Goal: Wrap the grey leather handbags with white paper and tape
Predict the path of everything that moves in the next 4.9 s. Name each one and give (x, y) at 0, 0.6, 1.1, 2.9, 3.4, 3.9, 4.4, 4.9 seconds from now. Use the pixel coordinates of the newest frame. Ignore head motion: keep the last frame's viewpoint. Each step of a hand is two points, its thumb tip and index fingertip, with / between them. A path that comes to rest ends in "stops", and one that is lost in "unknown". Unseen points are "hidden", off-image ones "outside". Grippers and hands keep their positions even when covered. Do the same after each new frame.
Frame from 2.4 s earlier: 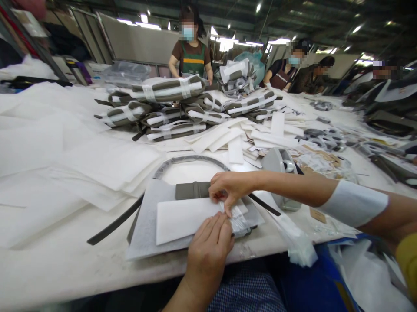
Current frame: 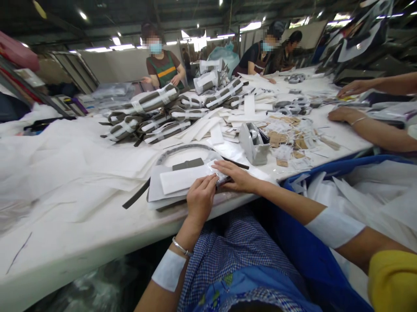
grey leather handbag with white padding: (188, 179) (189, 177) (191, 175) hidden (181, 165) (182, 170) (182, 171) (187, 142)
left hand: (216, 186)/(219, 177) (191, 194)/(196, 178) (182, 197)/(186, 183) unknown
right hand: (221, 188)/(212, 167) (223, 182)/(215, 170) (213, 197)/(213, 188) unknown

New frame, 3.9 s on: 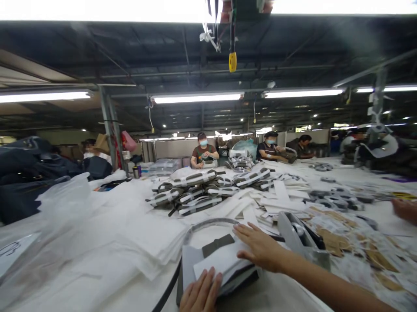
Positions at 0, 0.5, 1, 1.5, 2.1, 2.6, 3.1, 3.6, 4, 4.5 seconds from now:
grey leather handbag with white padding: (218, 263) (218, 265) (233, 231) (242, 240) (225, 257) (225, 258) (223, 255) (217, 251) (215, 238) (235, 241)
white paper wrapping strip: hidden hidden hidden hidden (282, 253) (283, 255) (282, 257) (262, 293) (255, 280) outside
left hand: (205, 294)/(220, 275) (204, 294)/(219, 276) (210, 239)/(227, 222) (215, 241)/(234, 228) (208, 280)/(215, 256) (211, 291)/(218, 268) (210, 290)/(217, 267) (205, 280)/(207, 257) (198, 272)/(197, 250) (218, 274)/(224, 259)
right hand: (237, 257)/(232, 237) (241, 254)/(233, 242) (253, 200)/(242, 191) (264, 204)/(251, 204) (312, 304)/(293, 281) (307, 285)/(291, 275) (295, 275)/(290, 274) outside/(258, 306) (231, 298)/(229, 263) outside/(247, 293)

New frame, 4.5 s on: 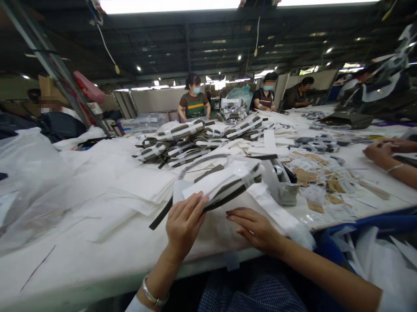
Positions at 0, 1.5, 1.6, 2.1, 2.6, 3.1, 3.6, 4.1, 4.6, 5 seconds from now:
grey leather handbag with white padding: (218, 184) (231, 210) (231, 210) (231, 207) (229, 209) (233, 208) (237, 209) (241, 210) stops
white paper wrapping strip: (225, 234) (206, 186) (209, 186) (219, 217) (220, 213) (220, 217) (222, 219) (225, 220) (223, 218) (236, 259)
left hand: (201, 209)/(207, 198) (229, 236)/(237, 225) (227, 236)/(235, 224) (223, 238)/(227, 229) (224, 238)/(229, 225) (224, 238)/(229, 225) (229, 239)/(229, 223) (227, 241)/(232, 225) (222, 238)/(232, 225) (222, 237)/(232, 226)
right hand: (237, 231)/(226, 218) (205, 179)/(203, 178) (211, 196)/(207, 194) (233, 224)/(219, 224) (219, 195)/(216, 191) (216, 207)/(211, 208) (241, 243)/(231, 232) (239, 245)/(230, 247) (237, 260)/(225, 260) (250, 280)/(239, 283)

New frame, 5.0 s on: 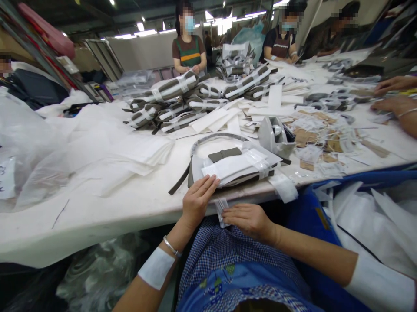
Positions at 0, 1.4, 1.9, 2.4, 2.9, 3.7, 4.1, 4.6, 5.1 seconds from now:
grey leather handbag with white padding: (233, 167) (223, 165) (222, 166) (224, 165) (225, 164) (224, 164) (222, 166) (218, 168) (217, 167)
white paper wrapping strip: (220, 206) (210, 174) (211, 175) (211, 173) (210, 172) (211, 175) (210, 176) (207, 174) (207, 174)
piece of clear tape: hidden hidden hidden (276, 141) (296, 137) (302, 165) (247, 176) (213, 173) (214, 174)
left hand: (210, 191)/(220, 181) (209, 191)/(215, 181) (209, 189)/(214, 177) (211, 189)/(215, 178) (211, 189)/(216, 178) (210, 189)/(213, 177) (210, 189)/(211, 175) (210, 189)/(209, 174) (214, 187)/(210, 178)
right hand: (232, 220)/(222, 222) (212, 173)/(213, 173) (242, 146)/(239, 144) (274, 130)/(276, 135) (305, 126)/(298, 131) (309, 167)/(302, 166) (246, 186)/(252, 182) (216, 185)/(218, 178) (218, 181)/(222, 177)

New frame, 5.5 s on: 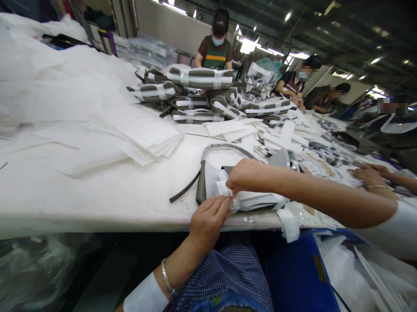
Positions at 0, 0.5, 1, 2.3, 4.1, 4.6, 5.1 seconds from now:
grey leather handbag with white padding: (240, 188) (241, 186) (244, 186) (245, 187) hidden (298, 155) (295, 167)
coiled grey shoulder strap: hidden hidden hidden hidden (344, 140) (343, 157) (294, 116)
left hand: (231, 210)/(232, 198) (228, 209)/(234, 201) (229, 210)/(237, 199) (210, 184)/(210, 173) unknown
right hand: (235, 190)/(238, 190) (224, 188)/(225, 178) (222, 169)/(216, 156) (274, 184)/(276, 174) (339, 147)/(338, 145) (368, 174)/(355, 182) (315, 113)/(279, 114)

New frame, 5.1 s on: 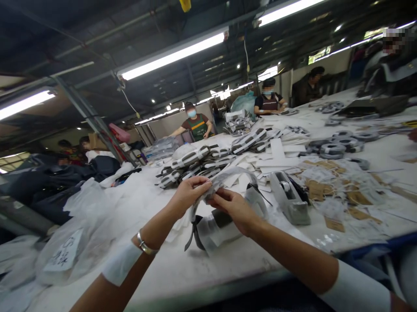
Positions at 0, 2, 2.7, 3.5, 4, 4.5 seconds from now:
grey leather handbag with white padding: (225, 221) hidden (221, 221) (226, 211) stops
coiled grey shoulder strap: (212, 194) hidden (208, 200) (213, 210) stops
brown paper strip: (404, 194) (416, 176) (224, 210) (209, 195) (208, 190) (228, 209)
right hand: (213, 195)/(209, 193) (411, 192)/(401, 199) (230, 219)/(230, 220) (223, 201)/(217, 204) (224, 201)/(219, 202) (229, 208)/(221, 201)

